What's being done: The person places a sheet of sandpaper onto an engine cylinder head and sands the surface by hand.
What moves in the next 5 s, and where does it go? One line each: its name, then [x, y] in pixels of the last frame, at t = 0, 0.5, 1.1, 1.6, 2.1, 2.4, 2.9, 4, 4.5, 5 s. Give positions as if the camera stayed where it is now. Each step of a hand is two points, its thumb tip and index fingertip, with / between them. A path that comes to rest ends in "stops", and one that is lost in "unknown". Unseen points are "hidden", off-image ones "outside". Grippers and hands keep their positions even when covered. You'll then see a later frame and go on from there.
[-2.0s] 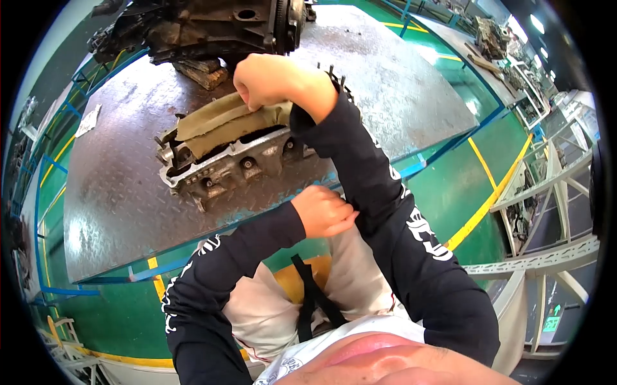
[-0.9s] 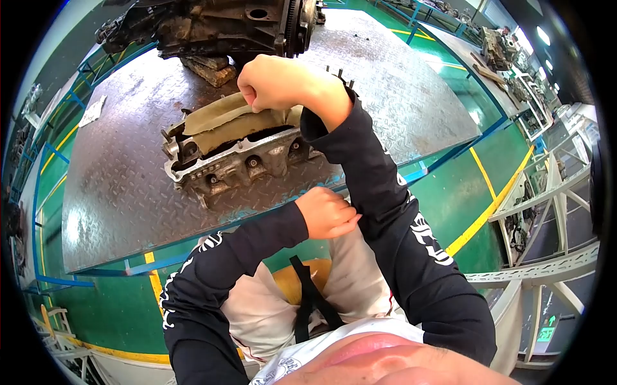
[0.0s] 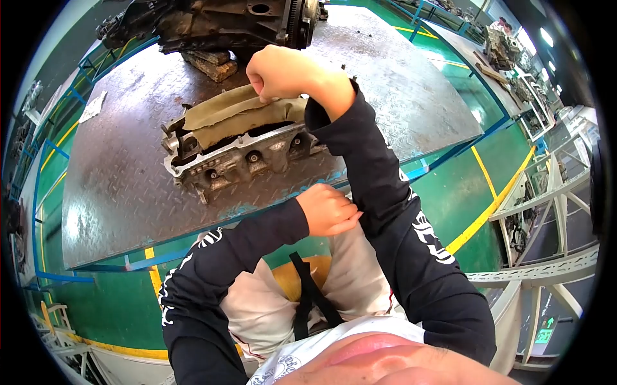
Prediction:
right hand: [268, 98]/[268, 91] [266, 99]/[268, 91] [263, 102]/[265, 93] [267, 106]/[268, 99] [265, 103]/[266, 94] [265, 103]/[265, 95] [259, 100]/[256, 93] [267, 97]/[266, 93] [265, 93]/[264, 93] [266, 108]/[266, 100]

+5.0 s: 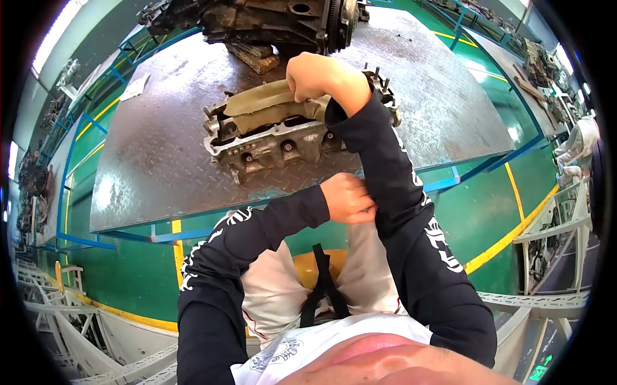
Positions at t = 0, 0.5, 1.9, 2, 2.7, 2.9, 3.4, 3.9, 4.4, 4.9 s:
olive-brown sandpaper sheet: [274, 104] [274, 106] [277, 94] [281, 89] [280, 91] [277, 89] [282, 89] [278, 97] stops
left hand: [370, 206]/[357, 207] [349, 164]/[353, 163] [286, 113]/[278, 101] [288, 114]/[279, 101] [285, 116]/[277, 102] [272, 111]/[264, 99] [285, 113]/[273, 95] [277, 116]/[256, 96] [273, 118]/[257, 102] [274, 120]/[261, 102]
right hand: [302, 102]/[302, 94] [278, 73]/[284, 75] [305, 93]/[310, 95] [303, 94]/[308, 96] [300, 100]/[305, 101] [301, 102]/[304, 98] [300, 106]/[303, 100] [307, 101]/[306, 92] [310, 101]/[306, 90] [313, 102]/[307, 90]

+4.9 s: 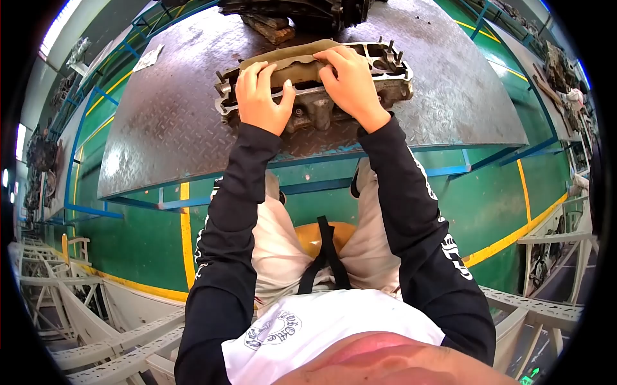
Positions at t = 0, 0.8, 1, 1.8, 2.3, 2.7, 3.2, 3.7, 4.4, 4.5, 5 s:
left hand: [285, 82]/[273, 64] [298, 78]/[279, 53] [301, 78]/[276, 52] [307, 81]/[290, 57] [301, 85]/[289, 44] [269, 80]/[280, 39] [294, 84]/[306, 56] unknown
right hand: [325, 67]/[319, 55] [295, 65]/[295, 59] [297, 65]/[297, 59] [314, 53]/[320, 38] [305, 61]/[293, 37] [269, 81]/[277, 43] [304, 63]/[318, 21] [286, 83]/[281, 49] [311, 64]/[311, 34] [305, 67]/[306, 37] [300, 77]/[300, 47]

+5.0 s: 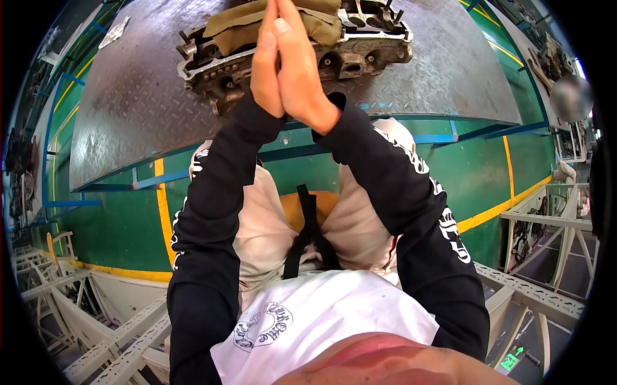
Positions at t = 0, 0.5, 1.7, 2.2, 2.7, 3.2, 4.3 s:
olive-brown sandpaper sheet: [265, 23] [265, 23] [265, 23] [271, 19] [276, 12] [282, 7] [287, 7]
left hand: [257, 38]/[275, 7] [257, 36]/[275, 0] [273, 34]/[281, 21] [269, 29]/[269, 16] [268, 31]/[262, 19] stops
right hand: [281, 27]/outside [278, 32]/outside [280, 12]/outside [287, 14]/[293, 3] [282, 20]/[291, 15] [280, 21]/[291, 19] [281, 27]/[293, 17]

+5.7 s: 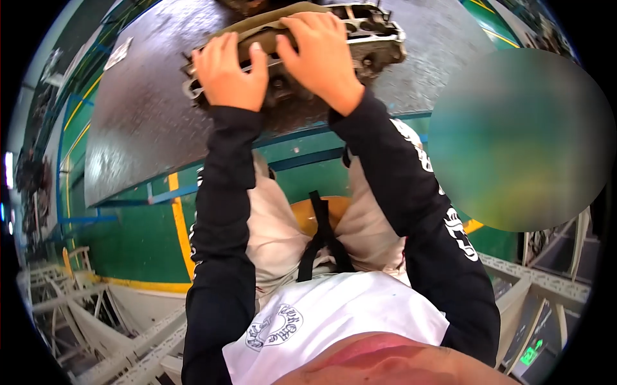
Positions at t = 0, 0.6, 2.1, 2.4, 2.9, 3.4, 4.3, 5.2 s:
olive-brown sandpaper sheet: [266, 29] [261, 30] [259, 31] [259, 30] [260, 27] [273, 26] stops
left hand: [255, 46]/[237, 32] [256, 49]/[245, 40] [242, 48]/[234, 36] [239, 48]/[229, 33] [252, 44]/[241, 33] [249, 49]/[238, 35] [254, 51]/[248, 38] [253, 51]/[250, 41]
right hand: [280, 37]/[285, 25] [288, 37]/[286, 27] [289, 34]/[290, 25] [287, 38]/[296, 30] [279, 33]/[283, 16] [280, 38]/[292, 32] stops

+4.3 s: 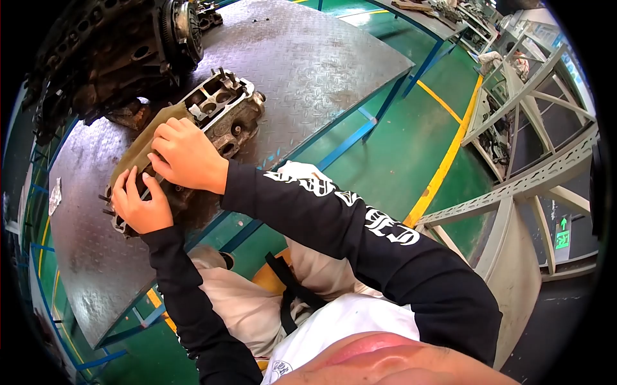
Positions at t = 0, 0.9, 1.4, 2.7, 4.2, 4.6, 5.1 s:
left hand: [143, 177]/[134, 168] [142, 178]/[135, 171] [143, 179]/[128, 168] [142, 176]/[122, 163] [140, 176]/[119, 164] [143, 175]/[122, 159] [141, 175]/[134, 153]
right hand: [154, 158]/[162, 153] [154, 153]/[162, 150] [155, 152]/[153, 141] [153, 162]/[145, 138] [152, 166]/[142, 137] [151, 171]/[139, 141] [150, 175]/[135, 152]

